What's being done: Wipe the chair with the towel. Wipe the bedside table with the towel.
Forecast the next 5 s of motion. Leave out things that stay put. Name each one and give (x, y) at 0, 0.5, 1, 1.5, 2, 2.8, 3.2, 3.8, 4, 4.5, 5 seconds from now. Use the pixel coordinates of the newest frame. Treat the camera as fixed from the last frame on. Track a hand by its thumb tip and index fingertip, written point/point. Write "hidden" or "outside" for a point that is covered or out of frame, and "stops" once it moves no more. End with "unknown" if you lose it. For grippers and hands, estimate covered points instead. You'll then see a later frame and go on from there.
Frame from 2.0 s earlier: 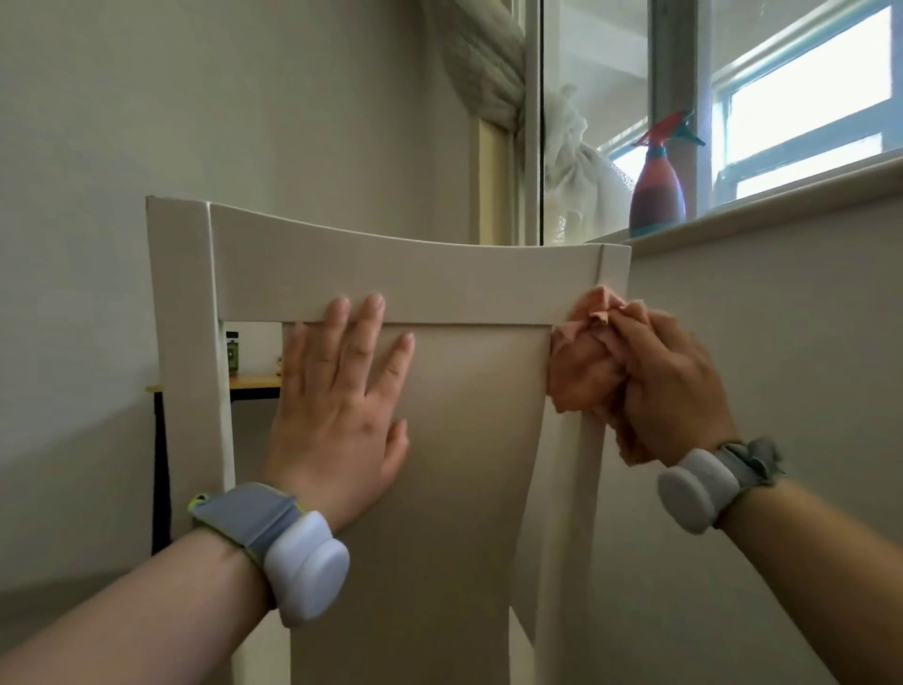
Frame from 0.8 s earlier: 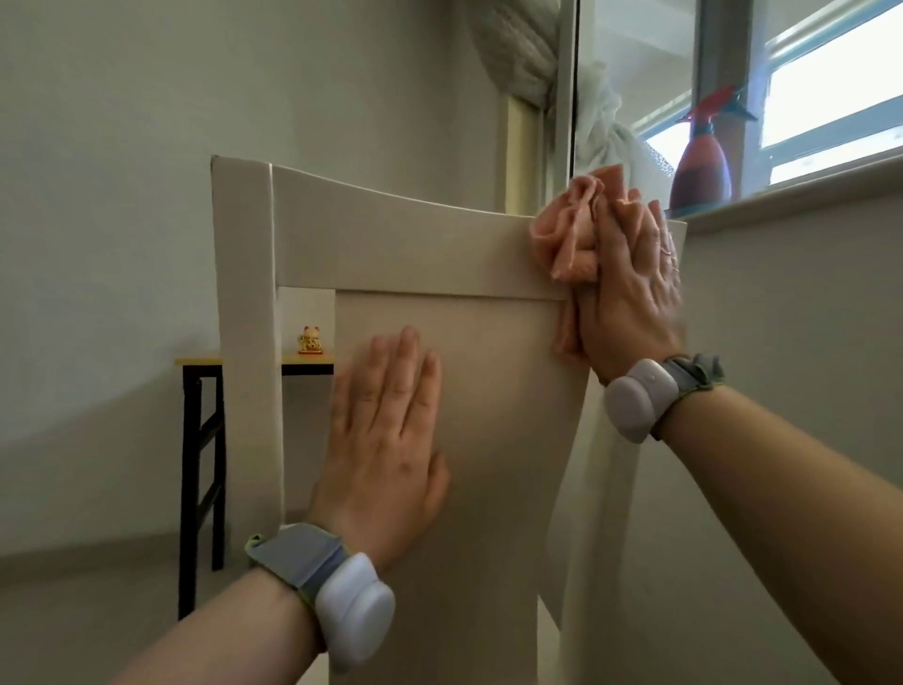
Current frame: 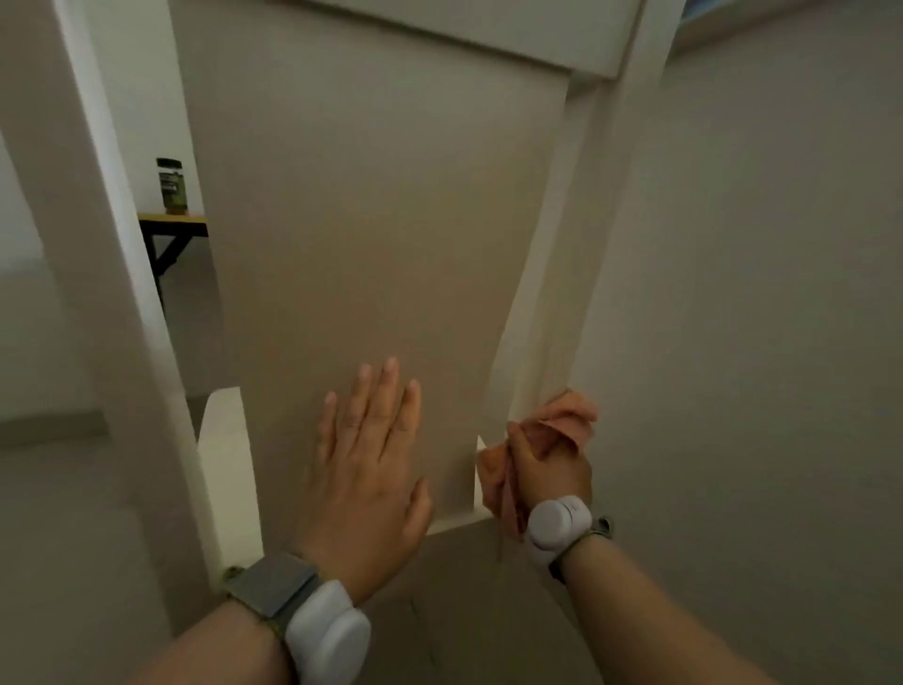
pink towel: (536, 443) (511, 563) (505, 575) (237, 648) outside outside hidden hidden hidden hidden hidden
left hand: (422, 479)/(408, 379) (348, 638)/(350, 538) (326, 680)/(322, 588) outside/(161, 633) outside outside unknown
right hand: (513, 426)/(526, 434) (493, 542)/(520, 520) (497, 557)/(502, 547) (224, 638)/(216, 598) outside outside unknown

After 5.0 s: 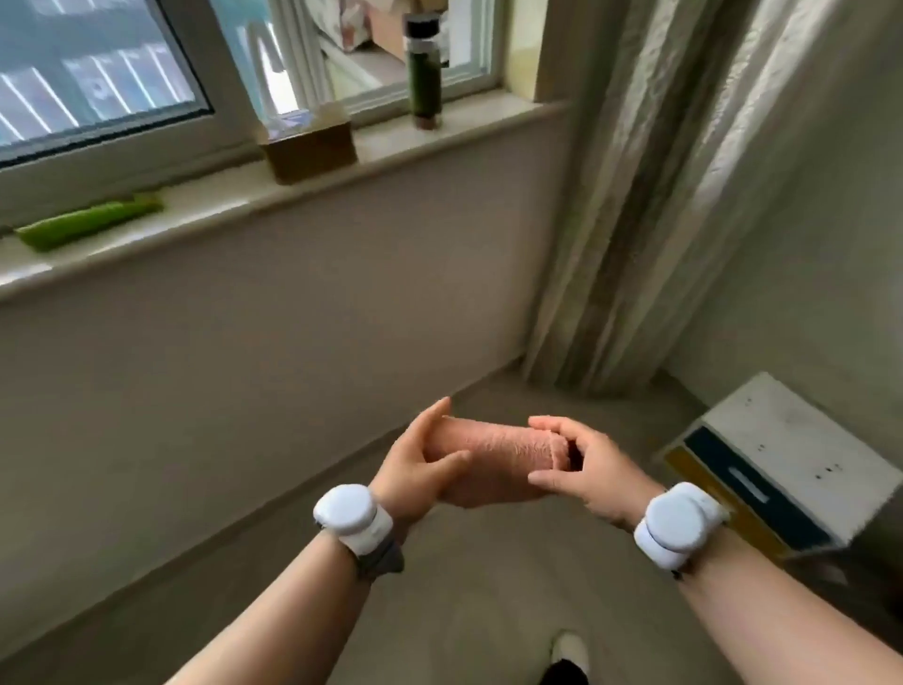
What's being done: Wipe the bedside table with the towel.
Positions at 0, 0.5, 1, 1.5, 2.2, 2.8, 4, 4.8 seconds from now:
pink towel: (497, 460) (848, 452) (854, 458) (858, 462) outside (811, 402) (758, 371) (751, 396)
left hand: (472, 453)/(446, 396) (830, 437)/(809, 435) (838, 404)/(844, 404) (787, 387)/(789, 385) (749, 391)/(744, 377) (736, 401)/(736, 386) (728, 409)/(719, 392) (722, 415)/(719, 404)
right hand: (528, 481)/(521, 430) (884, 463)/outside unknown

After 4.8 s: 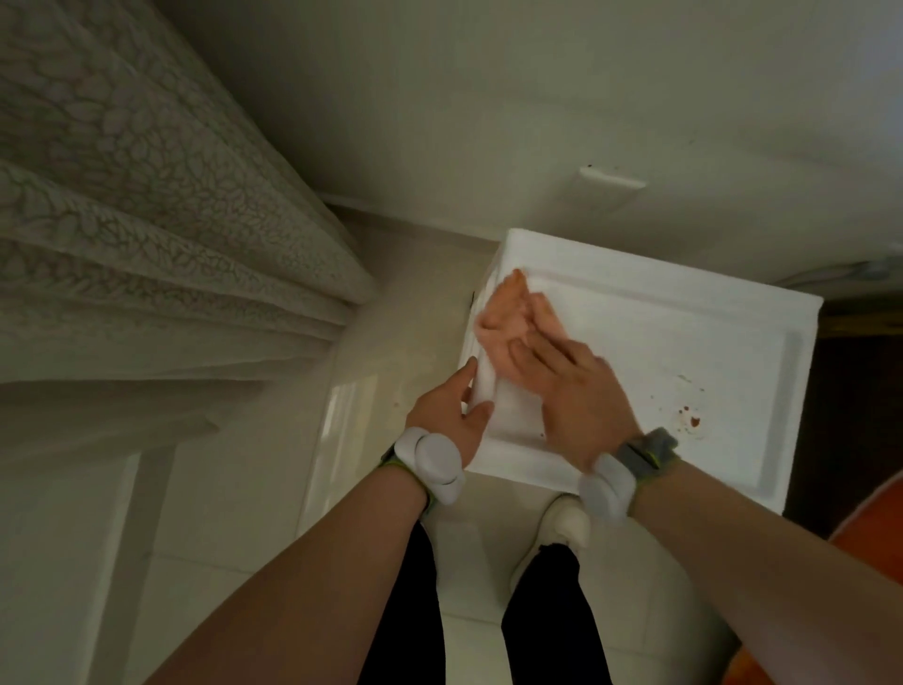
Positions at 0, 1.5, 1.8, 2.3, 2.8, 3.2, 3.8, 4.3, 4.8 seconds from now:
pink towel: (515, 325) (618, 326) (607, 324) (735, 346) (752, 357) (760, 343) (739, 429) (610, 393) (526, 393)
left hand: (489, 397)/(474, 350) (484, 395)/(488, 332) (470, 399)/(479, 324) (545, 388)/(573, 332) (545, 394)/(568, 336) (549, 393)/(575, 335) (552, 396)/(573, 336) (544, 392)/(561, 339) (470, 420)/(475, 364)
right hand: (548, 389)/(518, 344) (607, 397)/(595, 326) (625, 380)/(591, 334) (733, 412)/(720, 350) (729, 421)/(742, 353) (727, 392)/(745, 324) (725, 484)/(721, 433) (627, 436)/(592, 388) (531, 443)/(490, 394)

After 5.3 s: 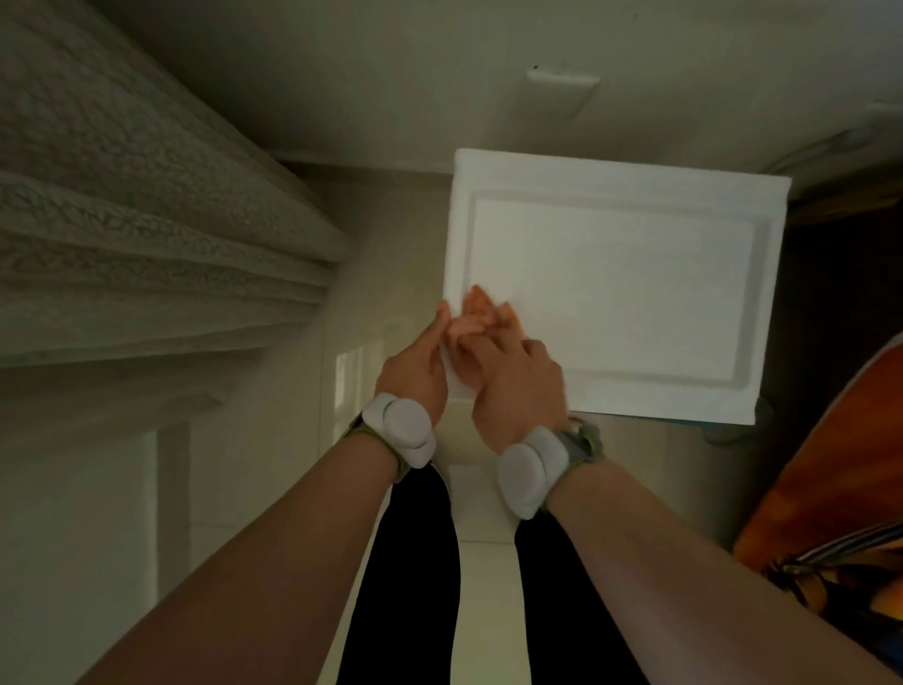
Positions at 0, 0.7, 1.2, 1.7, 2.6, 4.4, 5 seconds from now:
pink towel: (480, 325) (589, 354) (699, 354) (755, 377) (749, 292) (455, 222) (469, 375)
left hand: (436, 345)/(442, 297) (472, 358)/(447, 300) (578, 382)/(545, 317) (663, 402)/(619, 333) (665, 373)/(646, 307) (433, 298)/(438, 302) (463, 284)/(460, 261)
right hand: (486, 365)/(454, 328) (617, 409)/(585, 364) (710, 410)/(687, 362) (752, 444)/(749, 393) (739, 360)/(745, 290) (469, 262)/(441, 245) (467, 421)/(429, 411)

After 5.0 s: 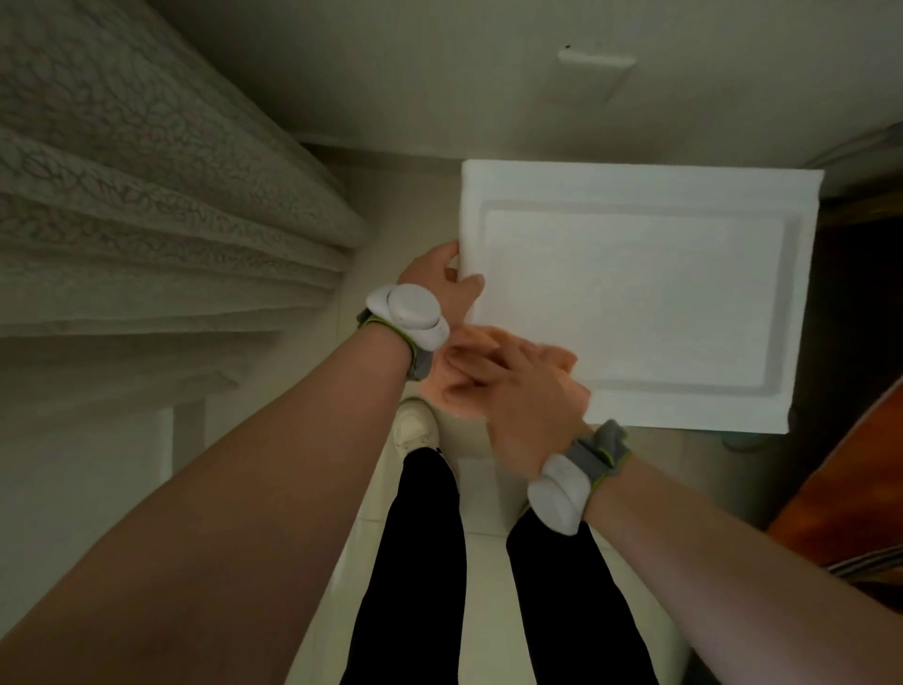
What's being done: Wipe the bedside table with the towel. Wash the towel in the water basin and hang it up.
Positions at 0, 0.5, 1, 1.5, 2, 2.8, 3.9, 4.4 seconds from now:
pink towel: (483, 364) (525, 377) (710, 383) (739, 381) (697, 435) hidden hidden hidden
left hand: (481, 271)/(479, 247) (490, 289)/(455, 234) (599, 430)/(587, 351) (566, 398)/(574, 352) (584, 387)/(586, 334) unknown
right hand: (478, 412)/(440, 400) (523, 415)/(494, 418) (738, 425)/(695, 407) (751, 442)/(728, 401) (724, 434)/(727, 399) unknown

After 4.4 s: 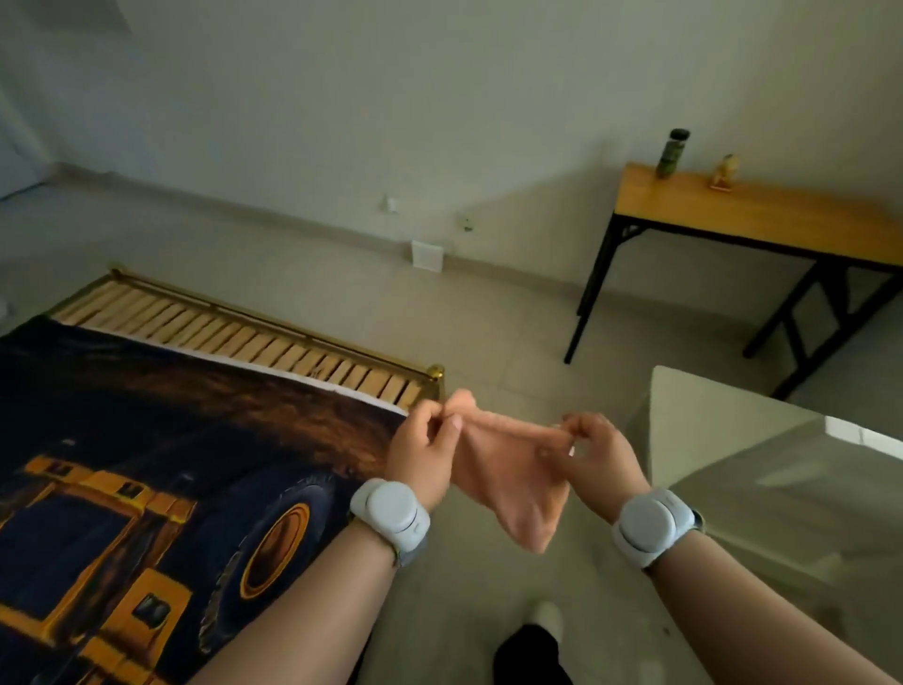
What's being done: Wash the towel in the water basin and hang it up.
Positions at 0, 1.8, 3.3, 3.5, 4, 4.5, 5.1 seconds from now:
pink towel: (508, 463) (481, 137) (237, 98) (205, 111) (125, 95) (83, 77) outside
left hand: (457, 413)/(454, 418) (447, 121)/(447, 128) (220, 108)/(221, 112) (175, 111)/(178, 121) (102, 89)/(107, 89) (49, 85)/(44, 86) outside
right hand: (544, 449)/(554, 441) (495, 129)/(497, 127) (240, 87)/(234, 84) (209, 95)/(203, 97) (119, 83)/(109, 82) (88, 74)/(83, 72) outside

